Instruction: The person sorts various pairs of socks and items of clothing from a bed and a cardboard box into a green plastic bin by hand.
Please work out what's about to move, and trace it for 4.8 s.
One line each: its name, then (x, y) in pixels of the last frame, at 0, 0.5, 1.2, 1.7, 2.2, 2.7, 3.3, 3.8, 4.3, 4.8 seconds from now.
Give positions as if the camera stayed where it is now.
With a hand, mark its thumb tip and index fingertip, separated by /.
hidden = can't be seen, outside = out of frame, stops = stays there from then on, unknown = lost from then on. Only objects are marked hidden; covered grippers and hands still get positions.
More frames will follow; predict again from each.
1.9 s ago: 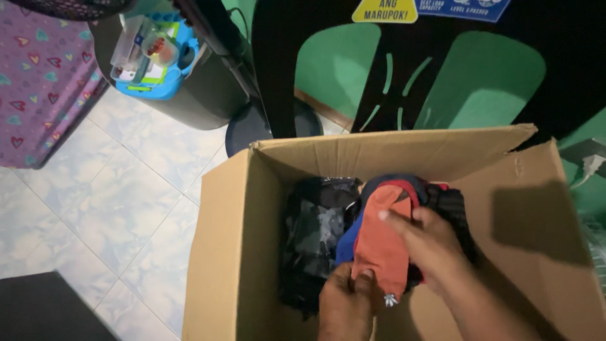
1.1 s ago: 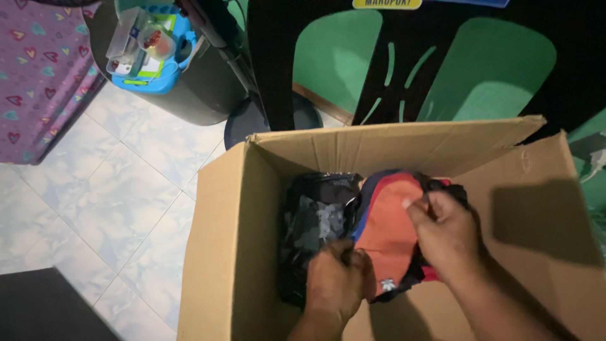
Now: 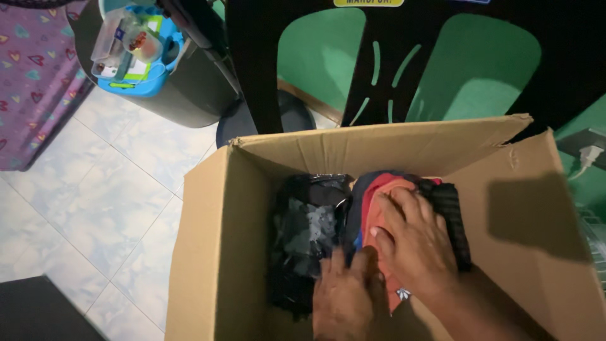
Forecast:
orange sock with bundle of colored socks: (381, 227) (377, 217) (402, 215) (402, 215) (402, 215) hidden hidden hidden hidden hidden
left hand: (380, 277)/(369, 243) (375, 259)/(362, 222) (381, 213)/(346, 169) (211, 210)/(188, 146) unknown
right hand: (374, 231)/(380, 195) (382, 222)/(381, 182) (419, 169)/(429, 136) (402, 64)/(364, 97) unknown

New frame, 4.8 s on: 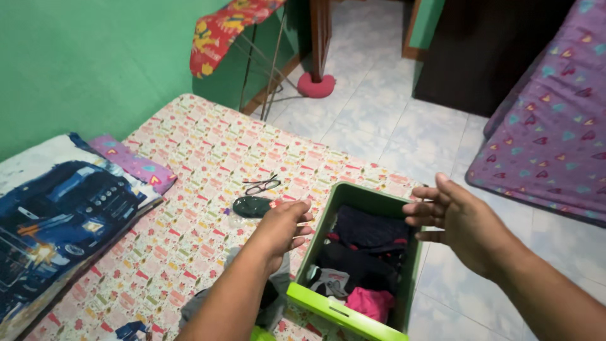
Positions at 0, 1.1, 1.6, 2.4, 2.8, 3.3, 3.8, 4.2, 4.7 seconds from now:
green plastic bin: (362, 260) (372, 248) (372, 237) (375, 232) stops
dark socks in plastic packet with red label: (256, 207) (256, 207) (256, 207) (256, 207) (256, 207) (256, 207) (258, 206) (273, 206) (323, 197)
left hand: (306, 204)/(310, 207) (324, 207)/(325, 225) (322, 198)/(328, 208) (276, 227)/(280, 230) (270, 214)/(275, 220) (261, 212)/(274, 217) (268, 215)/(272, 217) (265, 208)/(273, 202) (331, 212)/(335, 200)
right hand: (442, 175)/(413, 197) (422, 214)/(420, 230) (421, 201)/(413, 215) (302, 246)/(312, 222) (298, 246)/(302, 221) (297, 244)/(301, 220) (296, 245)/(303, 221) (303, 230)/(313, 211) (345, 191)/(339, 200)

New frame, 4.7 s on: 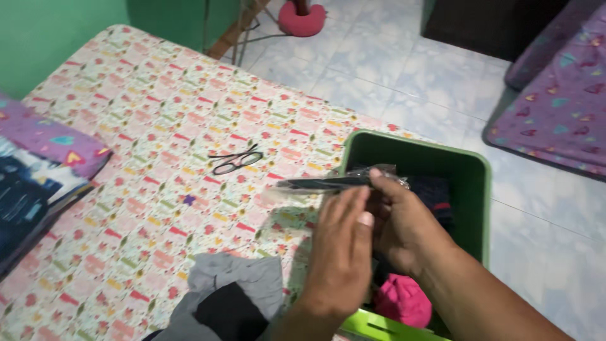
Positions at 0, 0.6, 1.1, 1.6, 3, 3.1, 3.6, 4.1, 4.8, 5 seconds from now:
dark socks in plastic packet with red label: (336, 183) (417, 189) (397, 187) stops
gray garment with black band: (185, 327) (185, 327) (185, 327) (185, 327) (209, 325) (209, 325) (229, 304) (361, 300) (515, 286) (475, 283)
left hand: (363, 217)/(363, 191) (387, 234)/(382, 210) (362, 243)/(347, 219) (309, 298)/(297, 267) outside outside outside/(178, 311) outside (440, 330)/outside outside
right hand: (377, 174)/(363, 188) (460, 199)/(448, 195) (436, 207)/(427, 218) (444, 233)/(422, 243) (245, 299)/(243, 313) (248, 297)/(244, 310) (282, 272)/(276, 303) (429, 275)/(392, 251) unknown

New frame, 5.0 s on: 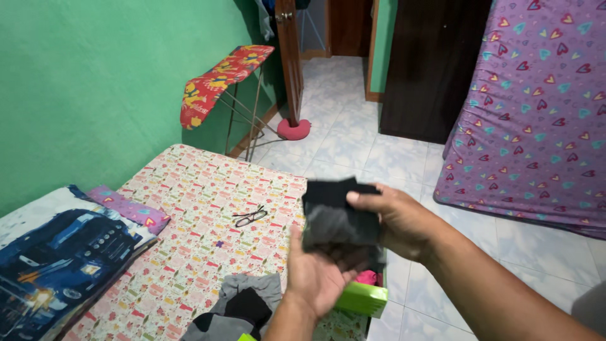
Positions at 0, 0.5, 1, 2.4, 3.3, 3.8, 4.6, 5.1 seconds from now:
gray garment with black band: (341, 220) (348, 240) (331, 238) (335, 230) (316, 235) (340, 251) (336, 259) (323, 260)
left hand: (295, 227)/(345, 229) (334, 231)/(351, 228) (309, 232)/(330, 228) (278, 208)/(315, 210) (292, 223)/(301, 211) (325, 245)/(323, 236) (323, 254)/(325, 249) (265, 259)/(265, 256)
right hand: (353, 196)/(343, 193) (358, 230)/(364, 221) (361, 260)/(345, 236) (351, 249)/(345, 227) (328, 226)/(327, 219) (346, 246)/(349, 238) (345, 266)/(351, 256) (311, 235)/(313, 224)

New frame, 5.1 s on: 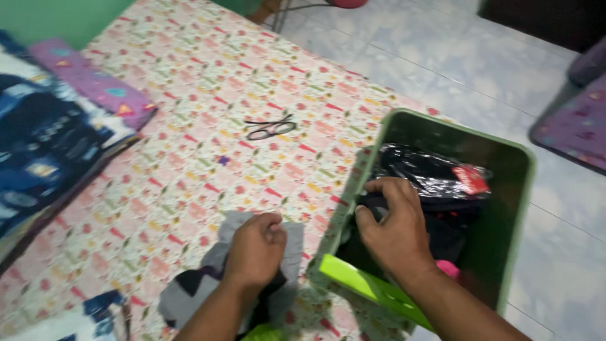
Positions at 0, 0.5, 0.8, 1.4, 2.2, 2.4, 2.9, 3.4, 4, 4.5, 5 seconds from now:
gray ankle sock with black heel and toe: (189, 294) (189, 294) (215, 304) (209, 307) (185, 289) (154, 289) (116, 306) (175, 340) outside outside outside
gray ankle sock with black heel and toe: hidden hidden hidden hidden (227, 276) (223, 260) (261, 251) (349, 310) outside outside (454, 321)
left hand: (279, 227)/(279, 218) (194, 282)/(180, 266) (183, 296)/(159, 302) (191, 299)/(190, 305) (190, 286)/(198, 264) (159, 269)/(187, 248) (54, 249)/(159, 214) (84, 254)/(208, 226) (318, 324)/(391, 307) outside/(386, 329) (2, 327)/(159, 265)
right hand: (365, 211)/(372, 191) (260, 269)/(267, 248) (255, 289)/(265, 270) (242, 305)/(254, 286) (222, 290)/(237, 246) (227, 264)/(235, 249) (288, 223)/(277, 219) (385, 227)/(352, 175) (447, 324)/(460, 256) outside/(499, 275) (523, 306)/(446, 229)

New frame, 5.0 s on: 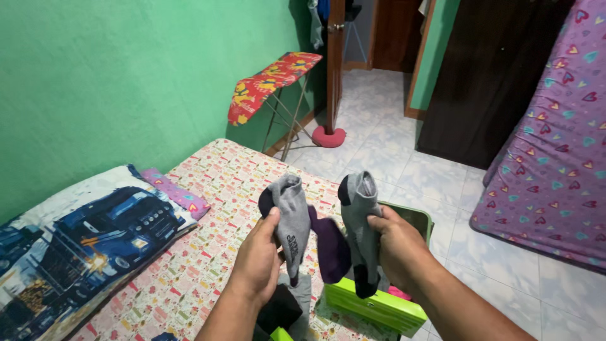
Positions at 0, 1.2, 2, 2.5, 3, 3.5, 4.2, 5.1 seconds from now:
gray ankle sock with black heel and toe: (289, 223) (383, 235) hidden hidden hidden hidden hidden hidden
gray ankle sock with black heel and toe: (363, 232) (416, 246) (408, 216) (374, 213) (386, 217) (385, 219) (380, 242) (378, 248)
dark purple sock: (329, 246) hidden hidden hidden hidden hidden (316, 285) (316, 285)
left hand: (273, 212)/(291, 212) (377, 205)/(411, 208) (377, 186)/(396, 185) (344, 189)/(356, 188) (353, 201)/(358, 200) (354, 204)/(351, 201) (357, 235)/(351, 233) (379, 258)/(375, 248)
right hand: (372, 219)/(358, 209) (429, 216)/(417, 216) (429, 233)/(421, 235) (405, 236)/(404, 233) (419, 221)/(418, 226) (417, 230)/(417, 225) (409, 245)/(405, 243) (395, 261)/(391, 253)

